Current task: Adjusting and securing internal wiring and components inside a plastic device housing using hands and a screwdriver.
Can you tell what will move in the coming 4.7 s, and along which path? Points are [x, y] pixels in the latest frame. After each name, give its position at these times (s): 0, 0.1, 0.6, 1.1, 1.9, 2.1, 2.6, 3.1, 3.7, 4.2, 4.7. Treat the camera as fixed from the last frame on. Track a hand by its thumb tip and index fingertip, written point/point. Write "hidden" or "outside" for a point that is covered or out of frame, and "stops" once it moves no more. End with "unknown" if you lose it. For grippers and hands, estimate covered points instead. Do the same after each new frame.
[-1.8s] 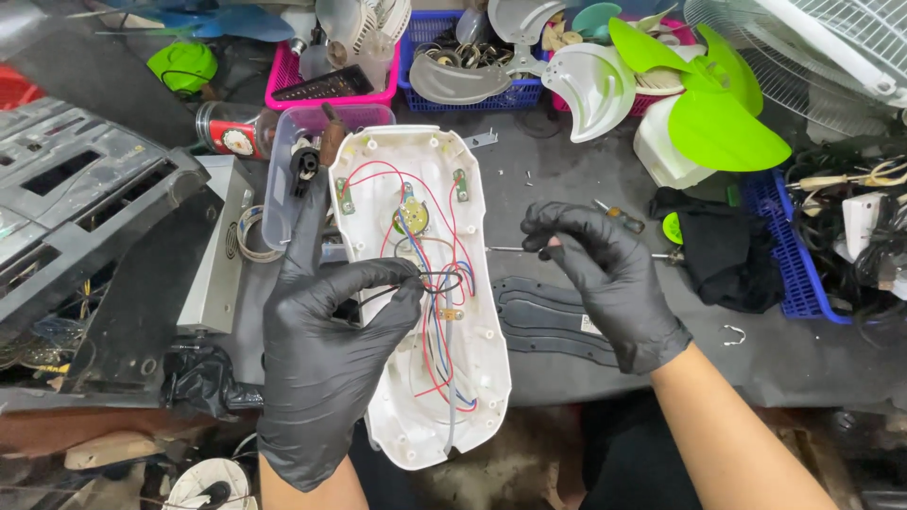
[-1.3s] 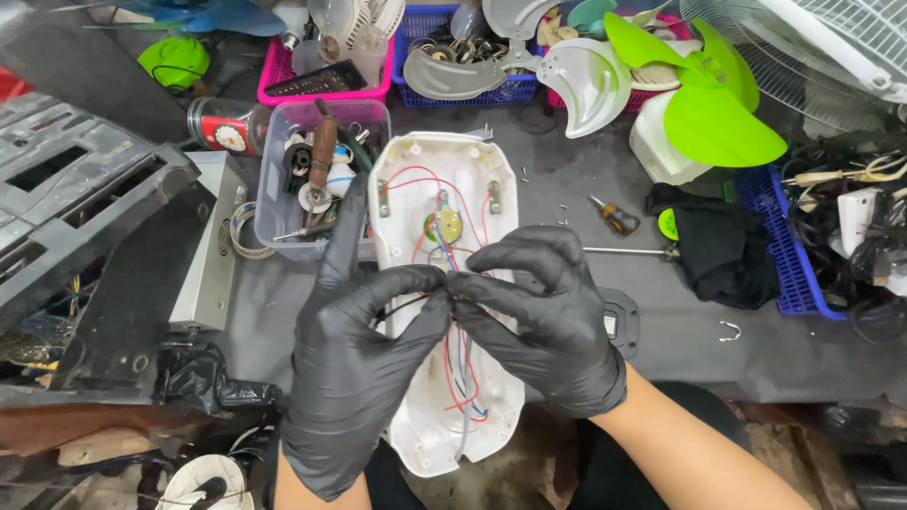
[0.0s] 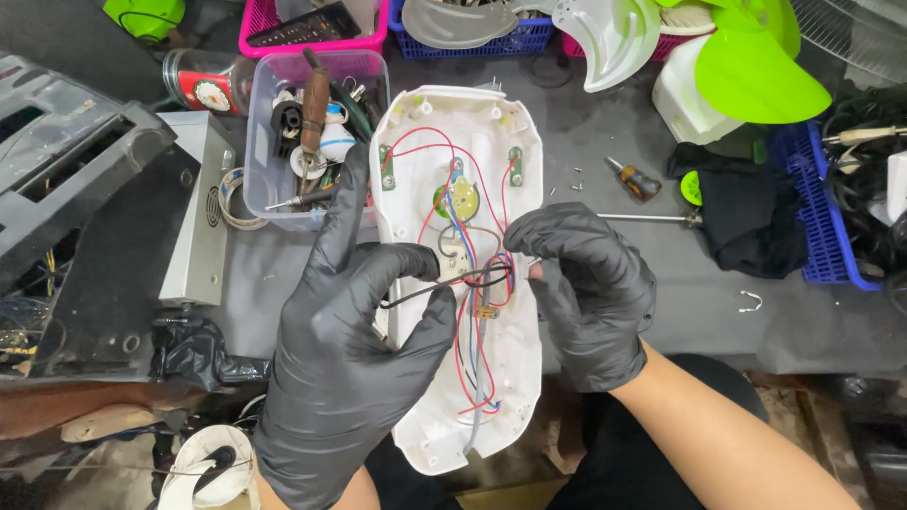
white plastic housing with wiring: [461, 278] [462, 280] [461, 271] [472, 268] [498, 241] [508, 234] [513, 234] [525, 237] [540, 241] [543, 242] [516, 240]
small metal screw: hidden hidden hidden hidden [528, 233] [528, 230] [528, 237] [541, 239] [558, 242] [560, 241] [569, 220]
left hand: [434, 290]/[432, 278] [441, 294]/[440, 284] [434, 295]/[433, 288] [447, 294]/[445, 282] [480, 286]/[494, 274] [488, 280]/[499, 216] [510, 276]/[501, 195] [518, 286]/[519, 198] [532, 293]/[538, 203] [526, 292]/[511, 169] [476, 253]/[440, 129]
right hand: [535, 263]/[541, 254] [526, 277]/[526, 264] [500, 302]/[505, 287] [498, 289]/[509, 288] [531, 237]/[541, 224] [532, 236]/[543, 217] [532, 241]/[541, 222] [543, 248]/[548, 226] [556, 245]/[564, 223] [562, 251]/[565, 225] [602, 199]/[614, 190]

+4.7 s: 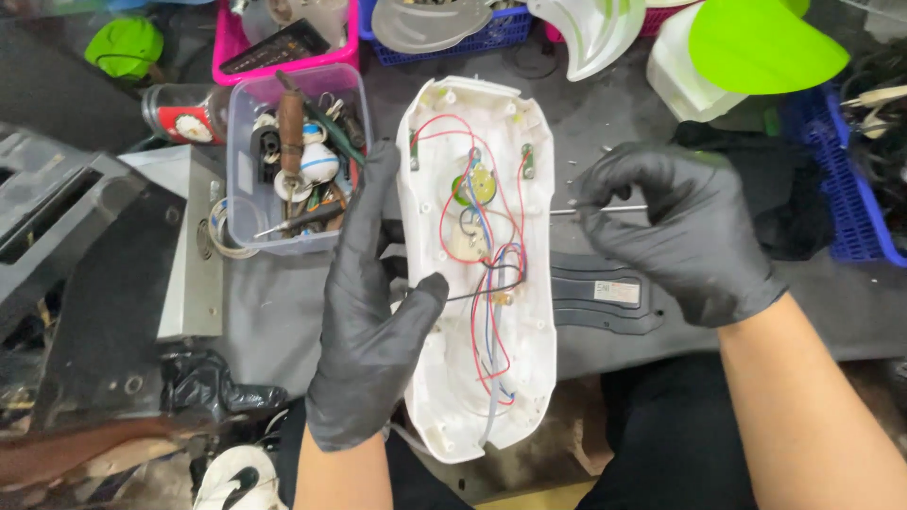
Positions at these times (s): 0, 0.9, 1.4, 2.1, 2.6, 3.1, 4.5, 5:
white plastic housing with wiring: [478, 269] [419, 264] [435, 294] [531, 309] [528, 303] [532, 288] [530, 279] [529, 280]
small metal screw: [540, 236] [559, 199] [564, 213] [574, 242] [577, 249] [542, 275] [536, 261] hidden
left hand: [436, 286]/[382, 159] [372, 269]/[313, 155] [385, 317]/[351, 170] [490, 328]/[462, 193] [482, 327]/[454, 192] [492, 315]/[460, 184] [514, 302]/[460, 192] [512, 307]/[458, 194]
right hand: [579, 207]/[588, 199] [573, 215]/[576, 205] [572, 224]/[576, 213] [573, 244]/[580, 235] [576, 251]/[584, 240] [550, 278]/[554, 266] [557, 288]/[548, 245] [554, 285]/[547, 253]

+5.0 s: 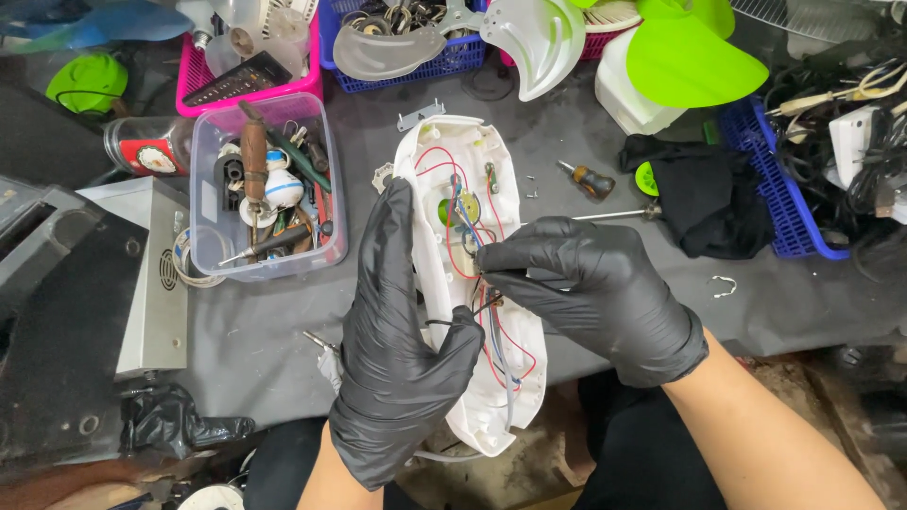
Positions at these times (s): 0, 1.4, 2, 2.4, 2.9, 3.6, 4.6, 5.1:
white plastic housing with wiring: [471, 283] [466, 316] [459, 324] [457, 322] [461, 320] [458, 313] stops
small metal screw: hidden [497, 244] [492, 255] [488, 262] [491, 261] hidden hidden hidden
left hand: [460, 311]/[396, 206] [414, 335]/[390, 210] [412, 350]/[394, 211] [411, 351]/[389, 214] [414, 348]/[396, 209] [407, 338]/[429, 237] [414, 335]/[436, 231] [416, 332]/[435, 230]
right hand: [496, 287]/[487, 258] [497, 246]/[504, 246] [491, 263]/[497, 262] [494, 266]/[492, 255] [497, 263]/[492, 254] [480, 294]/[489, 291] [483, 295]/[478, 276] [488, 291]/[475, 276]

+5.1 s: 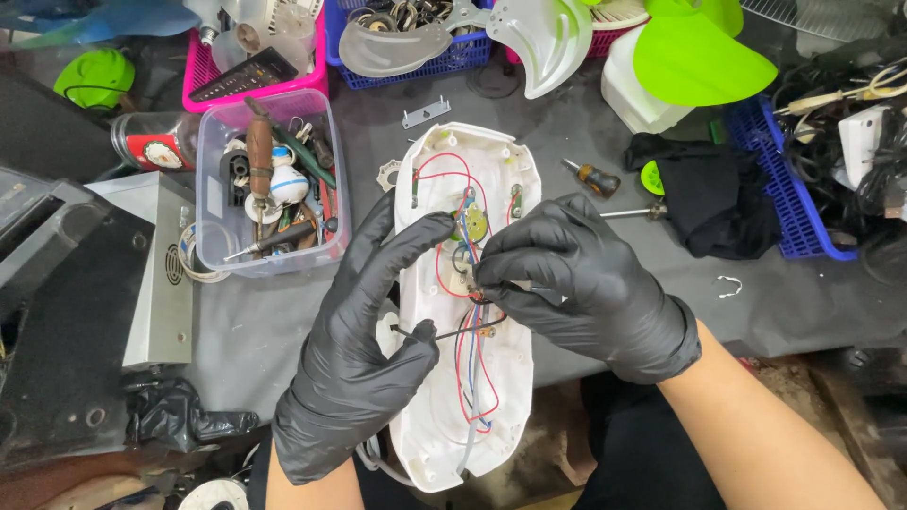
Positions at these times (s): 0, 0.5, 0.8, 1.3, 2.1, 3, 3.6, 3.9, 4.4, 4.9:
white plastic housing with wiring: [463, 303] [464, 304] [461, 307] [426, 297] [435, 318] [459, 317] [468, 340] [491, 340] [489, 347] [491, 349]
small metal screw: hidden hidden hidden [518, 227] hidden hidden hidden hidden hidden [531, 280]
left hand: [420, 329]/[440, 227] [412, 334]/[438, 228] [407, 337]/[436, 231] [384, 307]/[315, 183] [393, 328]/[345, 181] [424, 316]/[392, 192] [437, 336]/[431, 207] [460, 337]/[457, 206] [465, 351]/[449, 218] [459, 355]/[456, 225]
right hand: [492, 288]/[479, 273] [481, 291]/[471, 264] [491, 267]/[490, 248] [530, 228]/[540, 225] [578, 242]/[583, 230] [584, 219]/[593, 206] [545, 241]/[544, 227] [541, 253]/[538, 245] [532, 280]/[532, 280] [533, 287]/[550, 272]

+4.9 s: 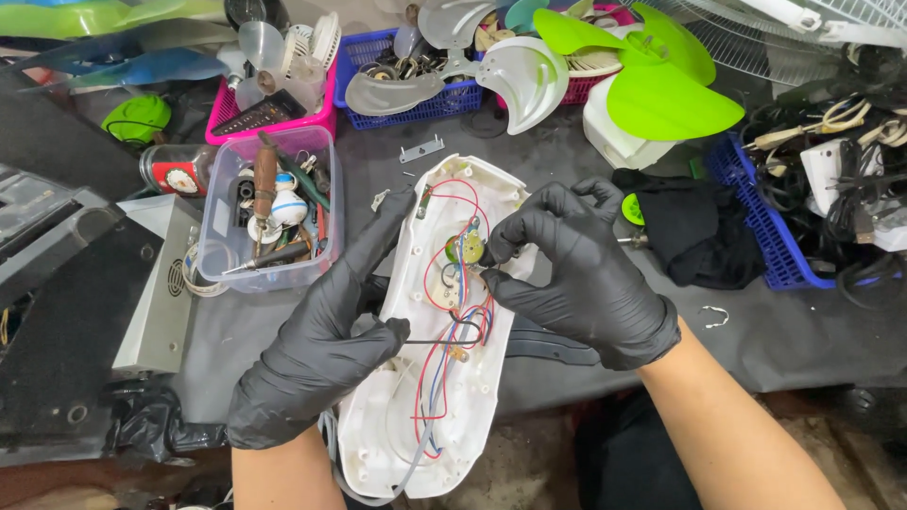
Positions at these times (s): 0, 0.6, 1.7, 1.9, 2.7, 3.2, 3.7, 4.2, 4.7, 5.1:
white plastic housing with wiring: [437, 326] [444, 326] [437, 314] [438, 307] [440, 305] [441, 304] [440, 304] [433, 298] [424, 292] [429, 282]
stubby amber and black screwdriver: [566, 201] [566, 201] [566, 201] [566, 201] [566, 201] [566, 201] [566, 201] [566, 201] [580, 211] [580, 152]
left hand: [406, 331]/[407, 208] [416, 335]/[423, 210] [398, 321]/[395, 198] [397, 317]/[398, 189] [400, 315]/[401, 189] [404, 315]/[398, 195] [399, 314]/[399, 190] [389, 308]/[380, 188] [376, 301]/[355, 181] [397, 290]/[348, 167]
right hand: [487, 277]/[497, 259] [488, 268]/[504, 263] [470, 252]/[471, 248] [473, 248]/[467, 249] [474, 247]/[466, 247] [470, 252]/[463, 242] [478, 249]/[471, 240] [565, 165]/[560, 166] [577, 221]/[593, 218] [583, 172]/[587, 135]

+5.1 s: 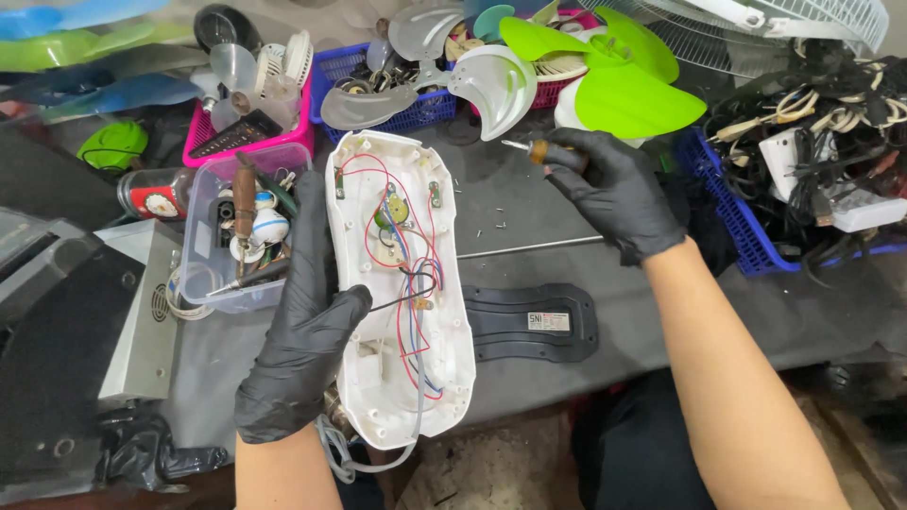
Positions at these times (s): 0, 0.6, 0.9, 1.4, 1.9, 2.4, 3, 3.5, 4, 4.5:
white plastic housing with wiring: [401, 286] [423, 283] [424, 285] [424, 288] [430, 286] [440, 289] [446, 290] [437, 291] [429, 290] [430, 295]
stubby amber and black screwdriver: [547, 153] [504, 205] [501, 206] [497, 210] [492, 221] [502, 220] [508, 219] [502, 226] stops
left hand: [370, 296]/[315, 180] [395, 293]/[359, 184] [396, 298]/[361, 192] [396, 299]/[359, 193] [402, 294]/[361, 197] [419, 304]/[377, 207] [425, 299]/[382, 203] [412, 301]/[371, 202] [405, 302]/[362, 203] [402, 305]/[360, 204]
right hand: [551, 172]/[551, 137] [503, 215]/[510, 176] [500, 218]/[506, 178] [497, 219]/[501, 180] [492, 237]/[500, 208] [507, 238]/[499, 205] [499, 229]/[505, 220] [495, 242]/[490, 211] [506, 229]/[493, 203] [506, 231]/[500, 201]

